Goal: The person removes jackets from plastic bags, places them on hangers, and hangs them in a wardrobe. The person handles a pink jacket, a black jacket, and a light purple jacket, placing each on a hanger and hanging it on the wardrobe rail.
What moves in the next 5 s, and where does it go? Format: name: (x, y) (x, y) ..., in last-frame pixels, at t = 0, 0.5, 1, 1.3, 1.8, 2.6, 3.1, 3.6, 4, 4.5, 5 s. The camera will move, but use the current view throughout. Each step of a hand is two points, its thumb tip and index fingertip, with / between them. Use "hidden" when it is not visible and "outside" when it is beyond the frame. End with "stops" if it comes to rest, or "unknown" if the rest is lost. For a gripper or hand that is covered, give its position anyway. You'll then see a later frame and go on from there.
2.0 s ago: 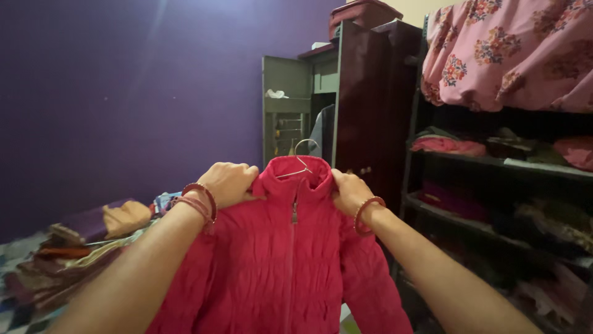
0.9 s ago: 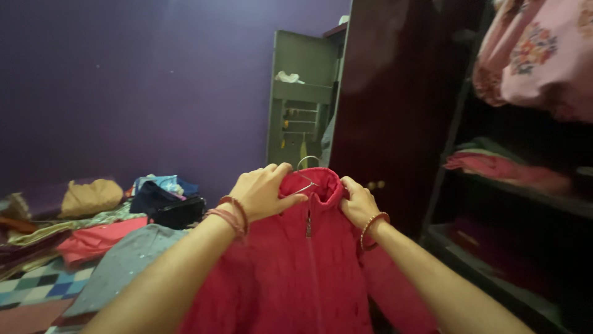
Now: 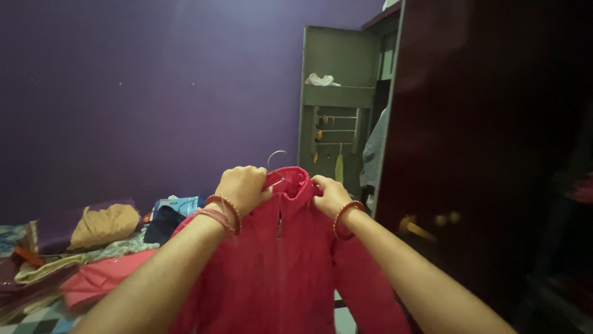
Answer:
pink jacket: (283, 260) (238, 213) (257, 187) (273, 171) (309, 153) (346, 133) (355, 132) (379, 131) (395, 125) (404, 124) (406, 127)
single wire hanger: (281, 176) (254, 155) (268, 139) (287, 132) (329, 114) (367, 90) (382, 91) (407, 91) (415, 85) (413, 89) (416, 92)
left hand: (270, 188)/(257, 185) (244, 163)/(236, 165) (260, 145)/(255, 145) (281, 143)/(274, 138) (305, 132)/(303, 129) (345, 104)/(344, 106) (361, 102)/(360, 103) (384, 102)/(384, 103) (396, 100)/(395, 100) (400, 100)/(402, 100) (403, 105)/(404, 107)
right hand: (315, 196)/(310, 181) (265, 166)/(265, 150) (272, 142)/(272, 139) (290, 137)/(289, 133) (331, 117)/(333, 115) (372, 96)/(375, 93) (385, 97)/(394, 92) (409, 98)/(411, 93) (415, 101)/(416, 85) (418, 108)/(416, 95) (421, 111)/(421, 102)

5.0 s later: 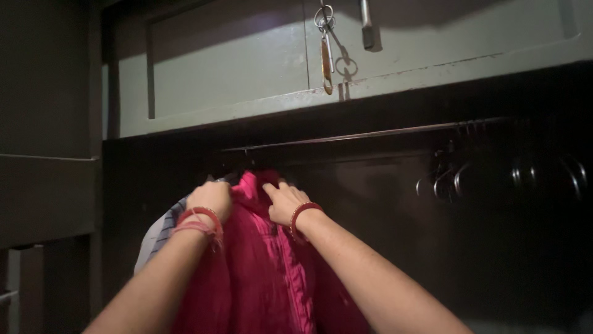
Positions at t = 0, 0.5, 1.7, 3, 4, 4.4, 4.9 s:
pink jacket: (255, 260) (250, 254) (250, 256) (241, 263) stops
single wire hanger: (247, 160) (256, 143) (250, 155) stops
pair of wire hangers: hidden hidden hidden (570, 169) (529, 171) (548, 168) (565, 169)
left hand: (221, 194)/(223, 196) (219, 174)/(220, 174) (258, 241)/(265, 203) (280, 276)/(273, 263) (447, 293)/(431, 250) (444, 289)/(426, 249) (448, 288)/(431, 252)
right hand: (275, 206)/(265, 183) (268, 182)/(267, 157) (269, 207)/(285, 177) (307, 249)/(306, 224) (478, 182)/(516, 167) (505, 181)/(539, 159) (554, 166)/(556, 171)

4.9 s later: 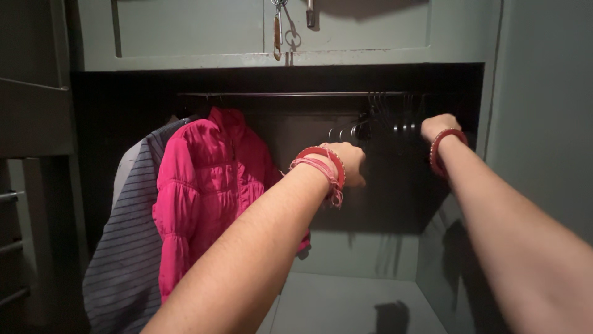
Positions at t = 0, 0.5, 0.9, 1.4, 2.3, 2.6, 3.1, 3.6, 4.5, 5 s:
pair of wire hangers: (434, 128) (448, 119) (445, 133) (434, 178) (314, 331) hidden hidden hidden hidden hidden
left hand: (360, 185)/(355, 169) (363, 188)/(356, 175) (364, 195)/(353, 183) (349, 216)/(352, 214) (101, 204)/(162, 238) unknown
right hand: (431, 126)/(432, 130) (446, 113)/(448, 116) (447, 140)/(447, 145) (435, 158)/(434, 162) (193, 276)/(189, 262) unknown

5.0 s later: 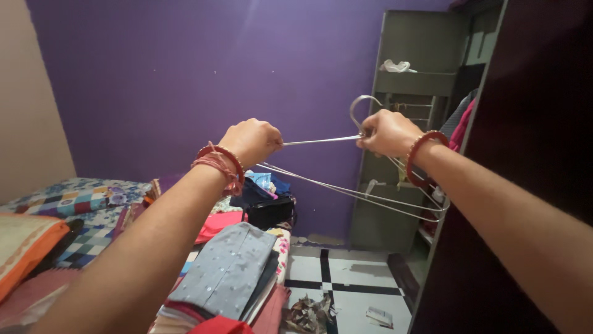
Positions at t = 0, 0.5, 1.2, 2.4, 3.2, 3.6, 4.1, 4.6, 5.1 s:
pair of wire hangers: (352, 165) (376, 189) (259, 220) (73, 233) (15, 250) outside outside outside outside
left hand: (277, 145)/(280, 146) (263, 170)/(267, 172) (111, 224)/(116, 225) outside outside outside outside outside outside
right hand: (357, 144)/(363, 144) (396, 168)/(394, 158) (233, 195)/(242, 188) outside outside outside outside outside outside

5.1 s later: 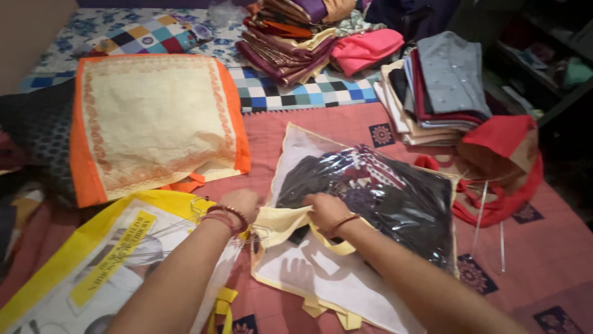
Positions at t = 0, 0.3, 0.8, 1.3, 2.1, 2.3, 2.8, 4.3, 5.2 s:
clear plastic bag with cream trim: (357, 227) (348, 226) (346, 219) (354, 210) (362, 213) (361, 213) (362, 206) (372, 190) (380, 199)
black jacket: (371, 204) (371, 204) (371, 204) (371, 204) (374, 215) (379, 216) (386, 211) (389, 177) (388, 193)
left hand: (258, 210)/(257, 206) (307, 209)/(307, 208) (363, 216)/(364, 210) (369, 170)/(367, 171) (365, 177)/(362, 179) (360, 177)/(359, 177) (364, 196)/(380, 165) (396, 186)/(388, 161) (363, 172)/(360, 163)
right hand: (312, 213)/(307, 206) (352, 236)/(364, 229) (404, 237)/(399, 229) (405, 220)/(401, 215) (394, 238)/(382, 215) (396, 223)/(390, 199) (398, 191)/(409, 184) (393, 192)/(386, 187) (427, 238)/(423, 195)

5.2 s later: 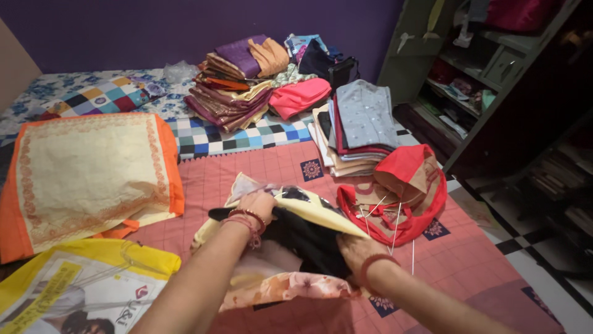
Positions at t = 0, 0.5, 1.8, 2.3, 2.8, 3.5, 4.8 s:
clear plastic bag with cream trim: (292, 246) (276, 251) (288, 246) (295, 257) (262, 277) stops
black jacket: (301, 237) (277, 230) (238, 240) (203, 190) (227, 150) (223, 164) (195, 140)
left hand: (275, 218)/(272, 208) (265, 201)/(258, 196) (250, 196)/(259, 188) (174, 65)/(186, 64) (179, 56)/(205, 47) (168, 102)/(175, 86) (111, 1)/(140, 12)
right hand: (348, 281)/(338, 233) (333, 258)/(330, 207) (300, 249)/(300, 187) (325, 244)/(320, 202) (276, 129)/(284, 97) (264, 46)/(261, 48) (250, 77)/(246, 62)

